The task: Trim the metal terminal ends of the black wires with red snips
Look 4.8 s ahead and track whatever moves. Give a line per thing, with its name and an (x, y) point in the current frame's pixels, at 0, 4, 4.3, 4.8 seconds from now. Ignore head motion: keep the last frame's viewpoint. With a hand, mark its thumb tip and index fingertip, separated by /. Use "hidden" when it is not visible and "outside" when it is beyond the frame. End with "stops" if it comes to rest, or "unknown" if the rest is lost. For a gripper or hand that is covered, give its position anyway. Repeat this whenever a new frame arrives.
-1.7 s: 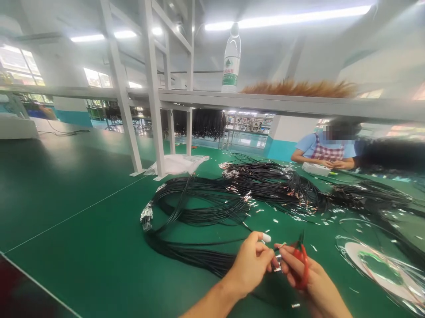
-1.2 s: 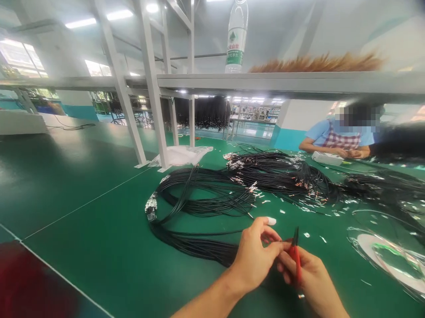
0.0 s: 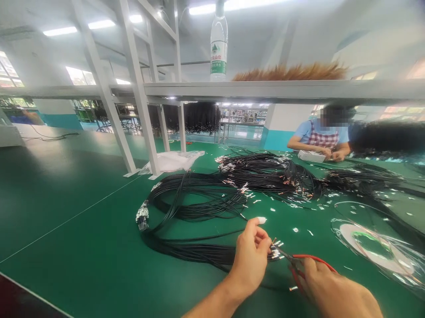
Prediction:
red-handled snips: hidden (311, 250) (320, 249) (321, 250)
black wire with metal terminal: (271, 246) (208, 240) hidden hidden
black wire with metal terminal: (222, 234) (222, 234) (260, 235) (287, 246)
left hand: (268, 241)/(267, 225) (201, 245)/(204, 241) (256, 238)/(254, 246) (289, 250)/(291, 266)

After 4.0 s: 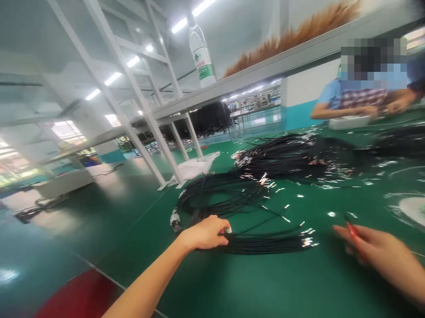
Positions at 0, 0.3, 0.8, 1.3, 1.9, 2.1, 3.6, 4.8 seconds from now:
red-handled snips: (353, 233) (361, 231) (355, 233) (348, 240) (344, 236) (341, 236) (324, 251) (345, 233)
black wire with metal terminal: (256, 224) (282, 223) (314, 232) (312, 241) (310, 236) (310, 233) (300, 222) (305, 228)
left hand: (226, 239)/(229, 235) (277, 227)/(277, 235) (315, 236)/(322, 253) (322, 242)/(315, 258) (317, 241)/(313, 247) (312, 236)/(308, 239) (305, 224)/(303, 225) (309, 232)/(304, 233)
right hand: (338, 227)/(340, 242) (334, 219)/(337, 234) (321, 225)/(321, 235) (319, 237)/(321, 246) (312, 235)/(310, 237) (314, 232)/(313, 235) (304, 247)/(316, 268) (318, 229)/(315, 232)

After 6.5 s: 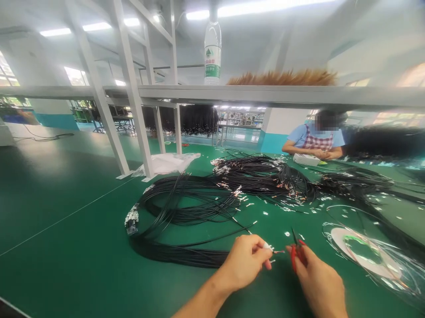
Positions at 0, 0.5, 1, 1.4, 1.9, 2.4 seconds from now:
red-handled snips: (296, 251) (305, 257) (275, 256) (274, 254) (288, 264) (300, 274)
black wire with metal terminal: (274, 253) (266, 243) (262, 250) (258, 245) (266, 251) (269, 254)
left hand: (270, 252)/(272, 259) (263, 248)/(258, 233) (262, 247)/(254, 227) (257, 245)/(252, 230) (267, 252)/(258, 235) (273, 255)/(262, 238)
right hand: (291, 252)/(293, 259) (279, 243)/(276, 248) (255, 250)/(256, 257) (251, 247)/(254, 256) unknown

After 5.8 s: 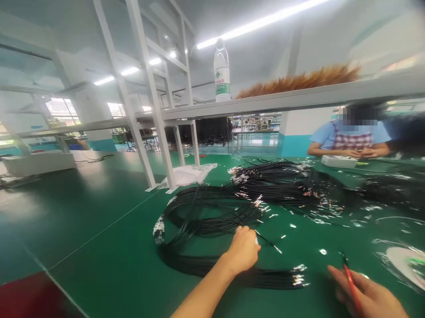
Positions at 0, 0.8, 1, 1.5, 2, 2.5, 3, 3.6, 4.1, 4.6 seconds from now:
red-handled snips: hidden (344, 277) (343, 277) (338, 275) (327, 281) (314, 289) (316, 291) (322, 298) (332, 285) (340, 276)
black wire with metal terminal: (256, 240) (304, 269) (304, 275) (307, 271) (297, 258) (296, 254) (295, 256) (297, 266) (296, 259) (306, 276)
left hand: (259, 248)/(258, 249) (301, 270)/(304, 284) (302, 274)/(304, 289) (308, 281)/(305, 277) (297, 261)/(299, 268) (296, 259)/(296, 263) (299, 261)/(294, 265) (303, 270)/(295, 276) (302, 267)/(293, 268) (315, 279)/(306, 280)

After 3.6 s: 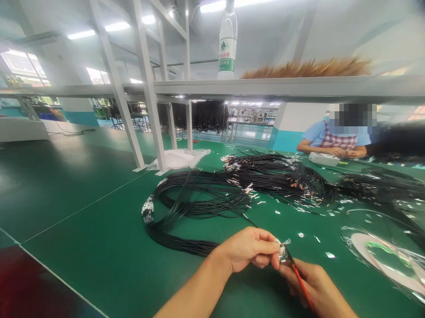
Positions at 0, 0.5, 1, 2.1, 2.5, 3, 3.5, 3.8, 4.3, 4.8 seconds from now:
red-handled snips: (296, 272) (307, 262) (315, 254) (305, 261) (290, 267) (289, 264) (289, 266) (293, 267) (314, 254) (313, 258)
black wire with metal terminal: (281, 246) (281, 240) (286, 254) (274, 230) (277, 234) (279, 236) (277, 241) (278, 240) (284, 249) (286, 257)
left hand: (286, 249)/(278, 254) (286, 247)/(277, 248) (296, 257)/(285, 258) (273, 233)/(275, 240) (280, 235)/(277, 244) (285, 236)/(277, 244) (285, 244)/(275, 254) (285, 245)/(275, 255) (291, 253)/(281, 254) (293, 256)/(281, 264)
right hand: (274, 266)/(284, 283) (284, 255)/(289, 267) (289, 251)/(288, 254) (286, 250)/(288, 267) (273, 258)/(280, 279) (273, 259)/(280, 281) (272, 261)/(278, 277) (274, 263)/(284, 279) (288, 248)/(286, 248) (290, 249)/(288, 256)

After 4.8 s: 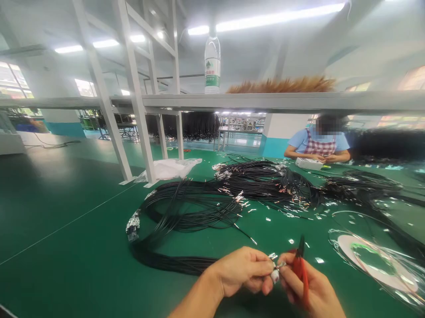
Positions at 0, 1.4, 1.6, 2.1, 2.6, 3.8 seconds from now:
red-handled snips: (300, 265) (294, 252) (285, 249) (270, 256) (272, 255) (289, 258)
black wire with metal terminal: (276, 267) (268, 248) (262, 244) stops
left hand: (281, 265)/(270, 275) (266, 252)/(264, 234) (263, 251)/(260, 233) (262, 246)/(258, 226) (258, 241)/(259, 234) (258, 240)/(260, 234)
right hand: (278, 258)/(278, 265) (274, 244)/(269, 248) (265, 242)/(263, 250) (253, 252)/(256, 257) (253, 251)/(257, 262) (304, 267)/(300, 274)

